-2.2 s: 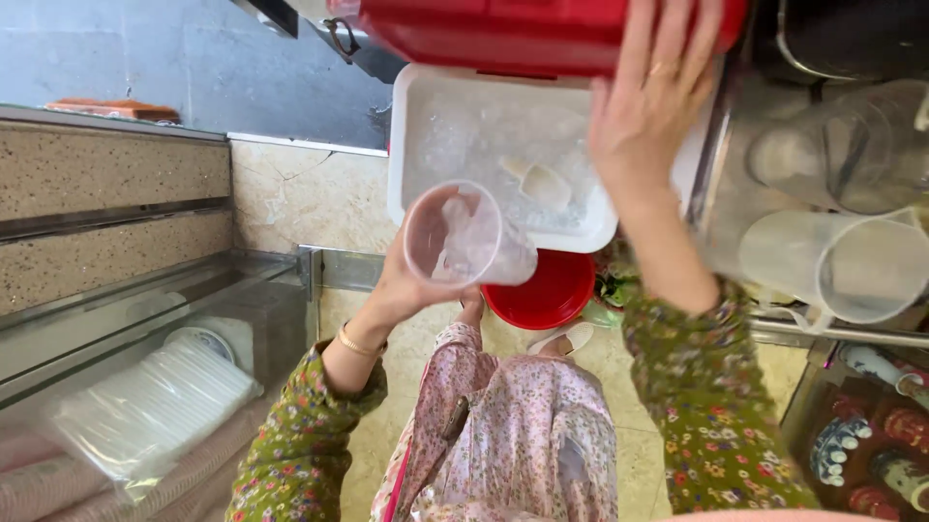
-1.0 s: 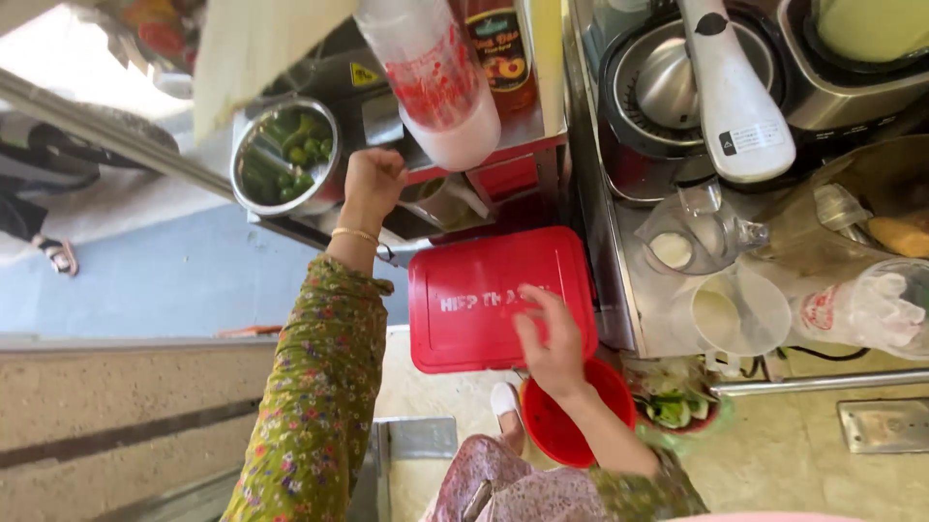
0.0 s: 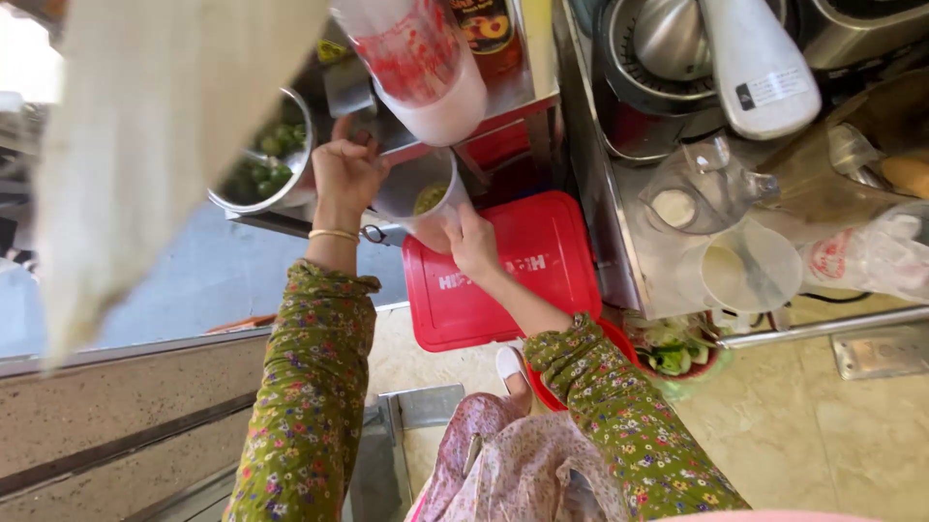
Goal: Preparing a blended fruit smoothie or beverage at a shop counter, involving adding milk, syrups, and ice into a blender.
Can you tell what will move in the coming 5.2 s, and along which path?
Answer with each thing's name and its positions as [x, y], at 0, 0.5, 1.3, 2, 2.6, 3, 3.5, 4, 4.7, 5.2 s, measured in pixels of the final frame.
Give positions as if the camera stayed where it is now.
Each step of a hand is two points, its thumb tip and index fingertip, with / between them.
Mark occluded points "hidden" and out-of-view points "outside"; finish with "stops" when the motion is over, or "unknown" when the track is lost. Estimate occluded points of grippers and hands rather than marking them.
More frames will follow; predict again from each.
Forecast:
large translucent pitcher: [424, 196] [749, 407] outside outside outside outside [564, 327] [428, 175] [504, 197] [504, 197]
left hand: [359, 151]/[349, 113] [343, 152]/[335, 111] [346, 153]/[334, 112] [346, 156]/[338, 108] [345, 156]/[338, 108] [345, 152]/[335, 107] [348, 154]/[337, 115] [349, 166]/[340, 122] outside outside/[875, 219]
right hand: [445, 219]/[456, 220] [816, 502]/[830, 502] outside outside outside outside [627, 370]/[618, 365] [416, 190]/[426, 192] outside outside

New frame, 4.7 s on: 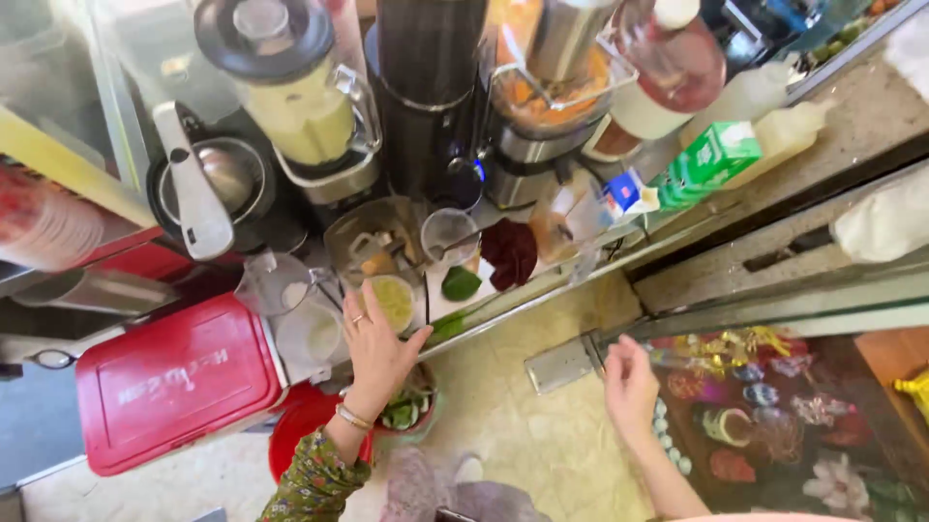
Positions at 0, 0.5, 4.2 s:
left hand: [429, 332]/[370, 282] [407, 303]/[341, 275] [723, 26]/[715, 37]
right hand: [611, 354]/[621, 339] [314, 24]/[302, 7] outside

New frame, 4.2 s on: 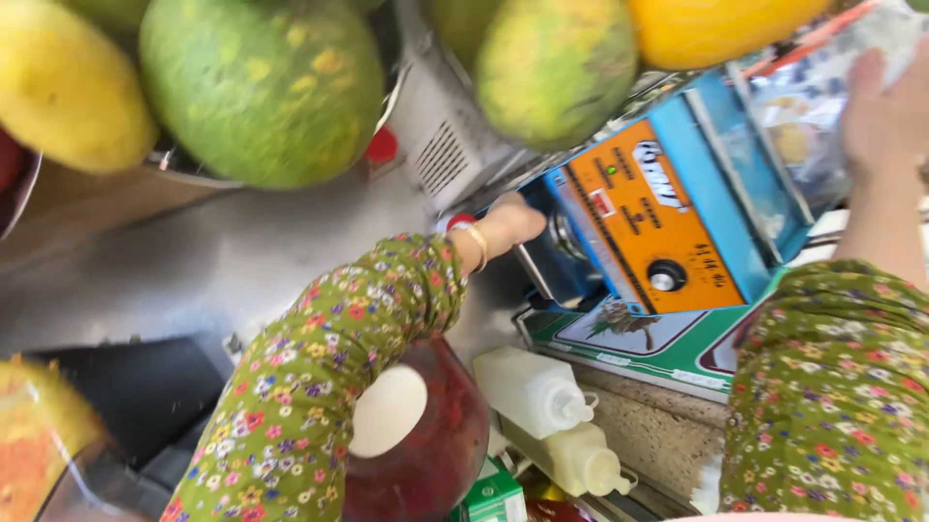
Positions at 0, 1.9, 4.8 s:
left hand: [533, 219]/[524, 222] [636, 163]/[644, 95] outside

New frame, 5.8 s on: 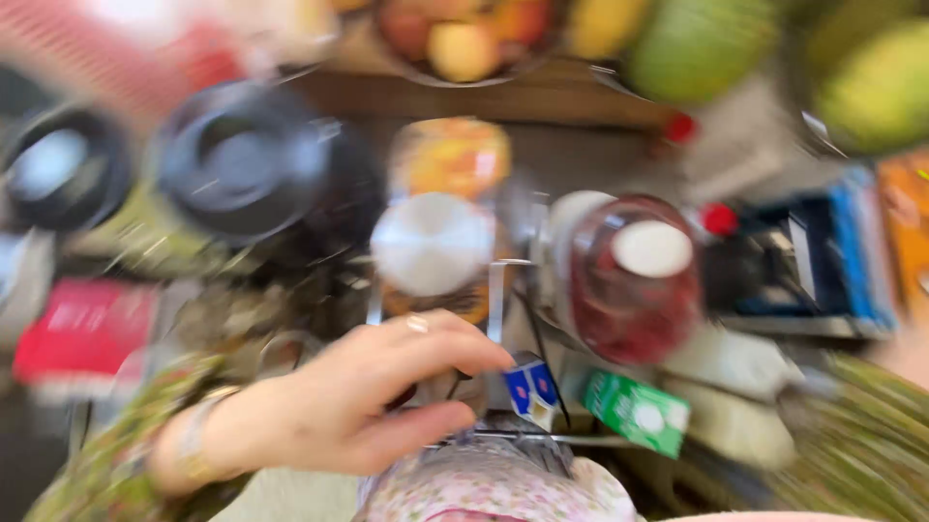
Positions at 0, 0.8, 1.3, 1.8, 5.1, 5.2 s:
clear plastic drink cup: hidden [869, 254] [792, 248] hidden [47, 321] [9, 328]
metal cup sealer tray: [777, 265] [815, 262] [737, 259] [737, 259] hidden hidden
left hand: [462, 422]/[499, 368] [742, 256]/[766, 227] [790, 290]/[794, 241] [790, 284]/[766, 271] [58, 308]/outside [41, 319]/outside
right hand: outside/[892, 119] [709, 284]/[727, 281] [692, 293]/[680, 279] [683, 300]/[675, 286] unknown

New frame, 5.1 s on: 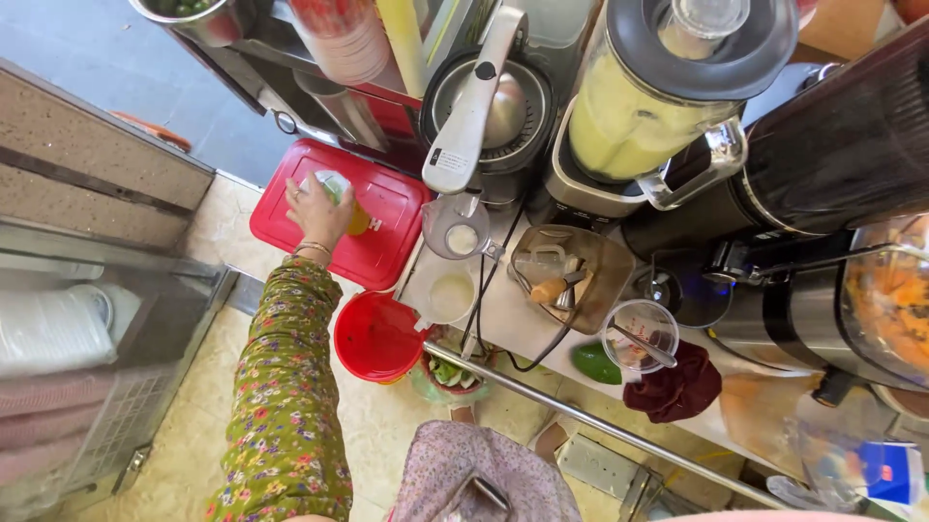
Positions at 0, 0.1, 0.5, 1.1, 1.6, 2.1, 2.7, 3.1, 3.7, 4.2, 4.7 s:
clear plastic drink cup: [338, 200] [331, 194] [323, 221] [323, 221] [323, 221] [301, 186] [302, 180] [314, 203] stops
clear plastic carry bag: hidden hidden hidden [684, 388] [457, 395] [336, 288] [312, 214] [310, 209] stops
left hand: [352, 190]/[309, 168] [359, 196]/[332, 176] outside [689, 455]/[659, 429] [423, 413]/[426, 389] [305, 298]/[303, 288] [327, 233]/[319, 190] [312, 208]/[319, 188] [288, 194]/[278, 171] [561, 22]/outside [594, 11]/outside

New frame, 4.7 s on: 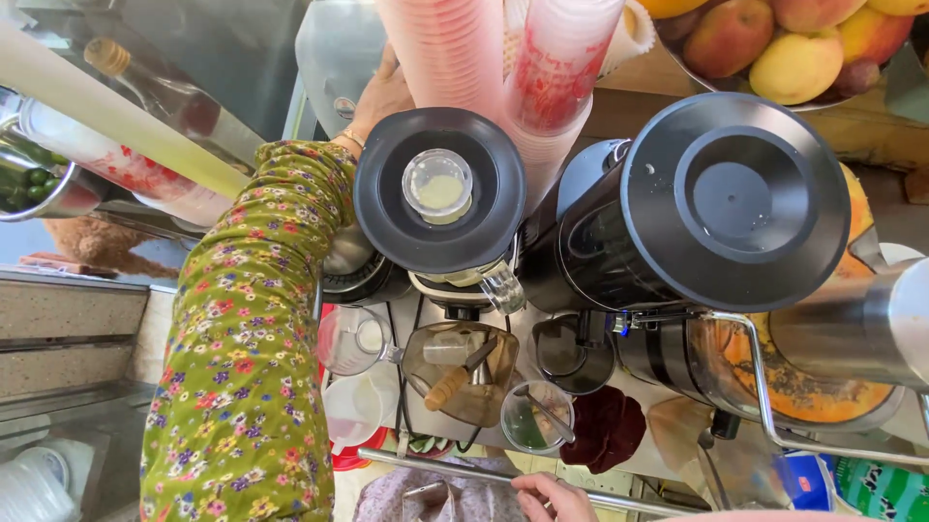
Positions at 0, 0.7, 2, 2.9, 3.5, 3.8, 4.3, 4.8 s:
green avocado piece: [525, 428] [525, 428] [525, 428] [525, 428] [535, 427] [591, 427] outside outside
left hand: [435, 103]/[453, 66] [94, 496]/[98, 494] [137, 399]/[90, 373] [357, 482]/[344, 452] [546, 448]/[516, 403] [592, 456]/[563, 410] [530, 386]/[481, 325] [538, 256]/[541, 255]
right hand: [524, 497]/[520, 483] outside/[216, 464] [511, 325]/[512, 307] [540, 245]/[529, 245] [588, 455]/[597, 429] [623, 443]/[625, 416] [469, 324]/[508, 272] [457, 293]/[499, 161]

